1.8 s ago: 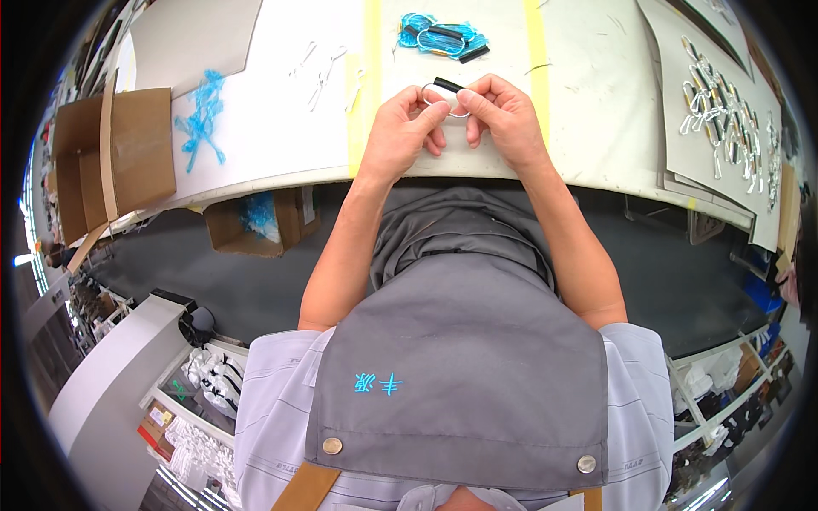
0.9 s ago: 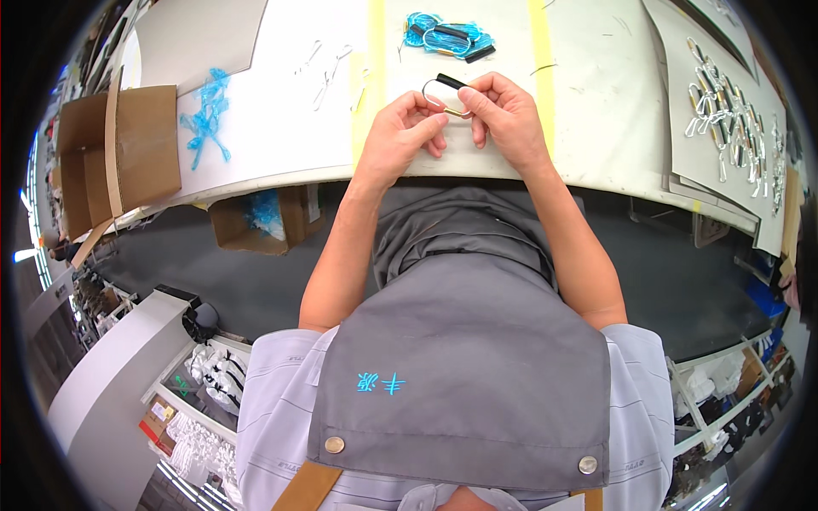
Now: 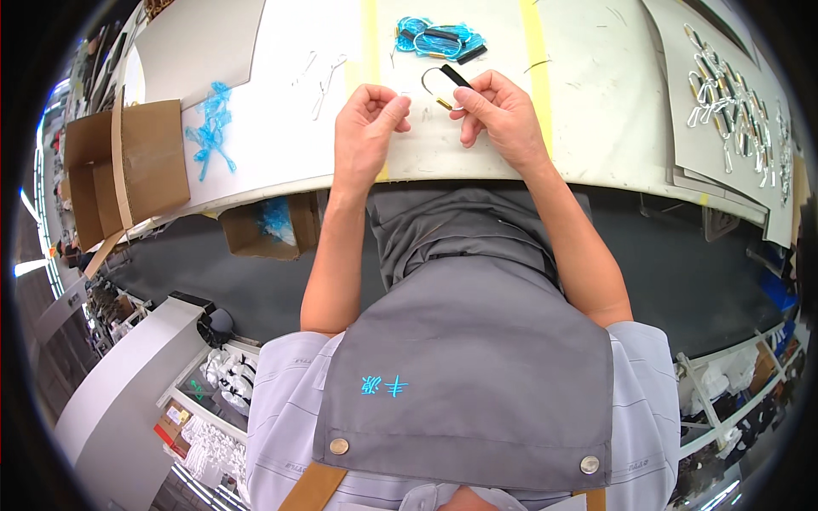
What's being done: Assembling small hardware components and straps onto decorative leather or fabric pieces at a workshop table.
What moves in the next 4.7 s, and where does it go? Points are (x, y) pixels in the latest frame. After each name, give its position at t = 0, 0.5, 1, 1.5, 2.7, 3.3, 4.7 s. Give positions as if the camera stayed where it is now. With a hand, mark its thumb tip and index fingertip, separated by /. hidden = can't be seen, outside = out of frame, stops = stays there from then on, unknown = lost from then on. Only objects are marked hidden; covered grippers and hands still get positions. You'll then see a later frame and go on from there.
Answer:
small silver snap hook: (403, 100) (424, 95) (433, 101) (462, 113) (454, 128) stops
left hand: (403, 97)/(400, 101) (410, 99)/(420, 96) (413, 100)/(426, 100) (448, 106)/(450, 88) (441, 100)/(441, 100) (436, 107)/(439, 105) (438, 99)/(446, 93)

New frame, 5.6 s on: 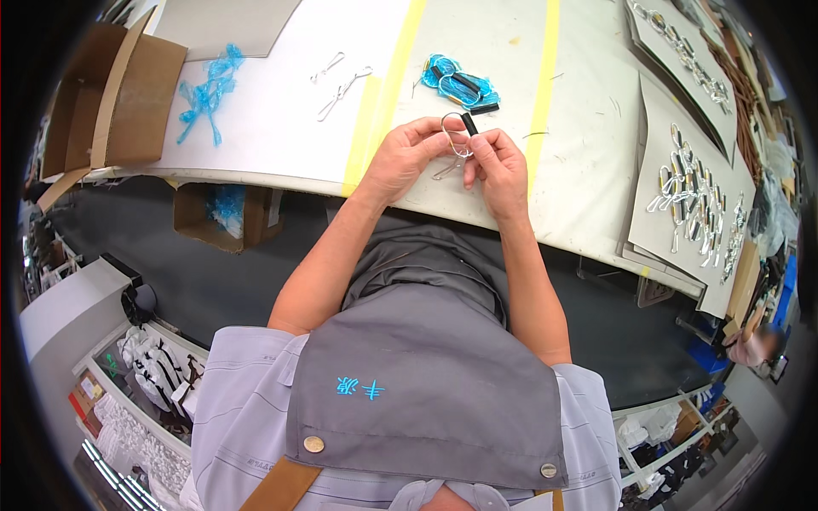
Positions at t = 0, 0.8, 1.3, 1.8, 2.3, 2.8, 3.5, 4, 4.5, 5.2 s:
oval metal carabiner with black sleeve: (460, 134) (461, 133) (447, 134) (571, 150) (705, 239) (711, 234) hidden hidden hidden hidden
small silver snap hook: (447, 169) (446, 168) (439, 172) (566, 175) hidden hidden hidden hidden hidden hidden
oval metal carabiner with black sleeve: (483, 101) (483, 101) (483, 101) (483, 101) (483, 101) (483, 101) (481, 94) (449, 107) (482, 117) (479, 146)
strip of blue protective film: (486, 98) (486, 98) (486, 98) (486, 98) (486, 98) (486, 98) (483, 93) (450, 104) (484, 113) (480, 142)
left hand: (448, 136)/(457, 135) (451, 141)/(461, 141) (434, 138)/(443, 141) (420, 116)/(433, 119) (418, 112)/(431, 122) (419, 119)/(430, 127) (458, 145)/(461, 153) (461, 145)/(465, 153) (403, 117)/(410, 122) (462, 136)/(468, 127)
right hand: (476, 138)/(470, 147) (480, 137)/(474, 146) (460, 137)/(455, 146) (583, 165)/(571, 165) (711, 234)/(702, 234) (718, 227)/(715, 225) (479, 102)/(493, 90) (464, 121)/(475, 103) (488, 123)/(494, 122) (485, 152)/(482, 146)

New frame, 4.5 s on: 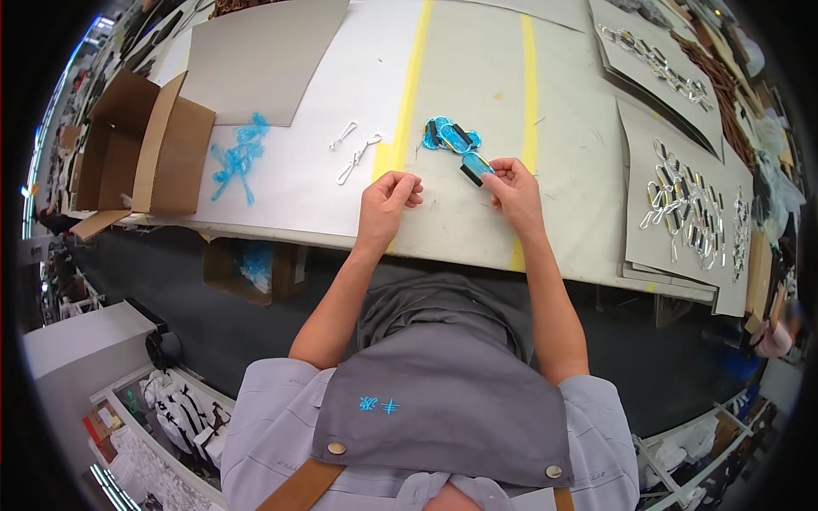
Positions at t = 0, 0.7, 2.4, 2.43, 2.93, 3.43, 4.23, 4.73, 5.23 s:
oval metal carabiner with black sleeve: (477, 170) (477, 197) (476, 212) (476, 212) (485, 203) (493, 188) (455, 192) (467, 193) (481, 186)
strip of blue protective film: (478, 166) (478, 193) (475, 212) (475, 212) (482, 201) (482, 190) (451, 184) (461, 161) (417, 173)
left hand: (411, 177)/(417, 181) (463, 189)/(468, 180) (472, 202)/(472, 204) (473, 202)/(473, 205) (473, 196)/(471, 199) (458, 188)/(458, 189) (425, 151)/(430, 158) (439, 145)/(447, 152) (350, 148)/(354, 151)
right hand: (484, 175)/(489, 173) (484, 201)/(481, 196) (486, 207)/(486, 205) (486, 207)/(486, 204) (488, 205)/(491, 195) (487, 194)/(492, 195) (481, 201)/(482, 182) (473, 195)/(469, 194) (494, 188)/(489, 192)

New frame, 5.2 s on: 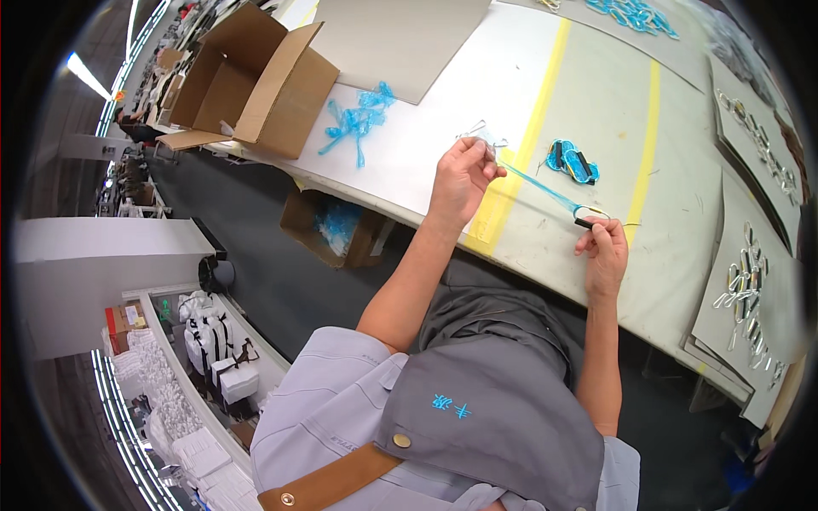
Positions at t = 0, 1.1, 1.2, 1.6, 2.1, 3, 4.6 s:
oval metal carabiner with black sleeve: (591, 217) (579, 230) (577, 230) (573, 235) (573, 237) (594, 233) (586, 217)
strip of blue protective film: (538, 185) (561, 222) (560, 228) (558, 247) (558, 252) (426, 130) (385, 141)
left hand: (480, 141)/(483, 145) (545, 223)/(543, 223) (552, 233)/(551, 232) (564, 234)/(562, 235) (564, 239)/(564, 243) (418, 116)/(419, 121) (569, 213)/(574, 219)
right hand: (600, 223)/(594, 225) (584, 222)/(576, 223) (583, 222)/(574, 222) (577, 225)/(568, 223) (577, 224)/(568, 223) (596, 223)/(588, 226) (592, 219)/(589, 210)

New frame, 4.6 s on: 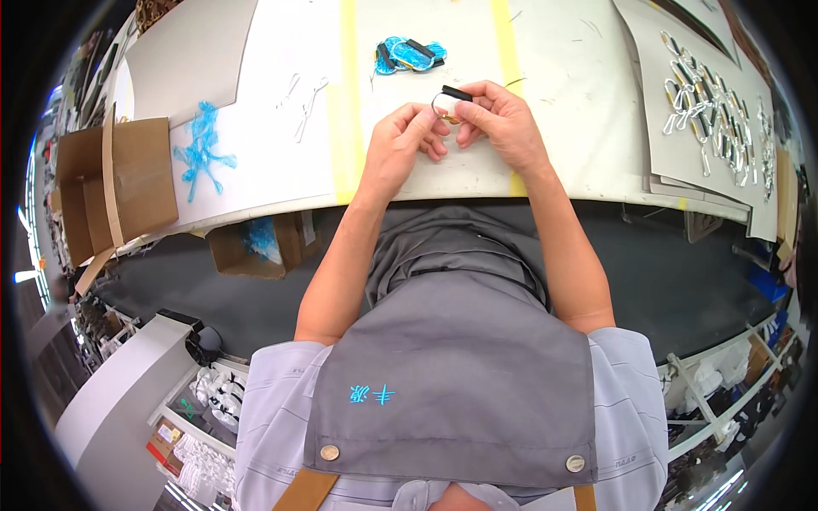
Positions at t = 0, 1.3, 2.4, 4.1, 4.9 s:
oval metal carabiner with black sleeve: (454, 106) (442, 112) (446, 112) (468, 104) (402, 84)
small silver snap hook: (288, 89) (288, 89) (288, 89) (306, 90) (325, 105)
left hand: (430, 113)/(444, 115) (434, 119)/(440, 118) (435, 106)/(443, 116) (298, 99)/(294, 98) (327, 97)/(352, 91)
right hand: (460, 104)/(453, 97) (460, 106)/(452, 103) (458, 109)/(452, 109) (477, 96)/(480, 106) (429, 77)/(427, 83)

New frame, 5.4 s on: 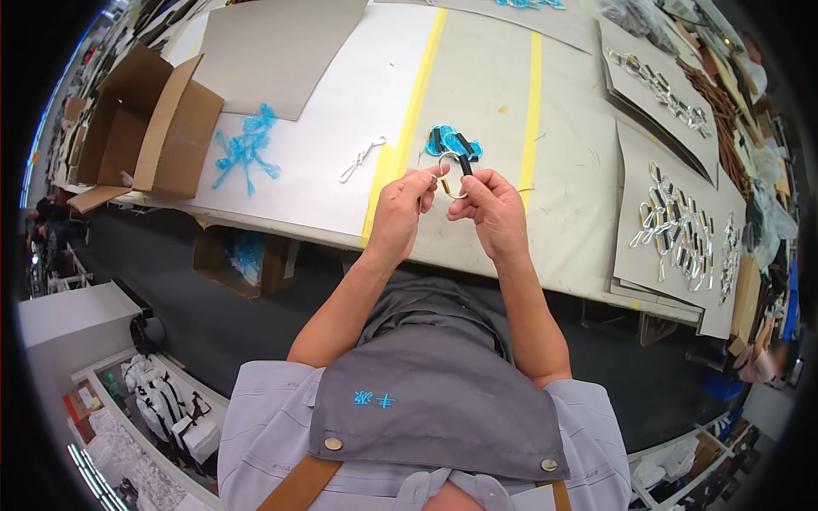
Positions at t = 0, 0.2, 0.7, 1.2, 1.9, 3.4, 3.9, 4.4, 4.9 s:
oval metal carabiner with black sleeve: (454, 176) (451, 177) (469, 172) (474, 192) (479, 189) (469, 195) (462, 204) (567, 202) (709, 239)
small silver snap hook: (435, 179) (440, 190) (468, 193) (465, 219) (467, 222) (460, 222) (520, 216) (567, 212) hidden
left hand: (426, 174)/(446, 174) (431, 175)/(449, 177) (455, 193)/(466, 182) (465, 201)/(464, 201) (468, 198)/(469, 199) (461, 204)/(460, 204) (456, 210)/(457, 213) (463, 211)/(466, 215) (476, 223)/(476, 227)
right hand: (471, 177)/(466, 183) (465, 179)/(461, 183) (482, 181)/(475, 182) (480, 202)/(483, 205) (487, 197)/(490, 201) (478, 202)/(477, 209) (476, 211)/(475, 217) (575, 211)/(570, 216) (709, 230)/(713, 235)

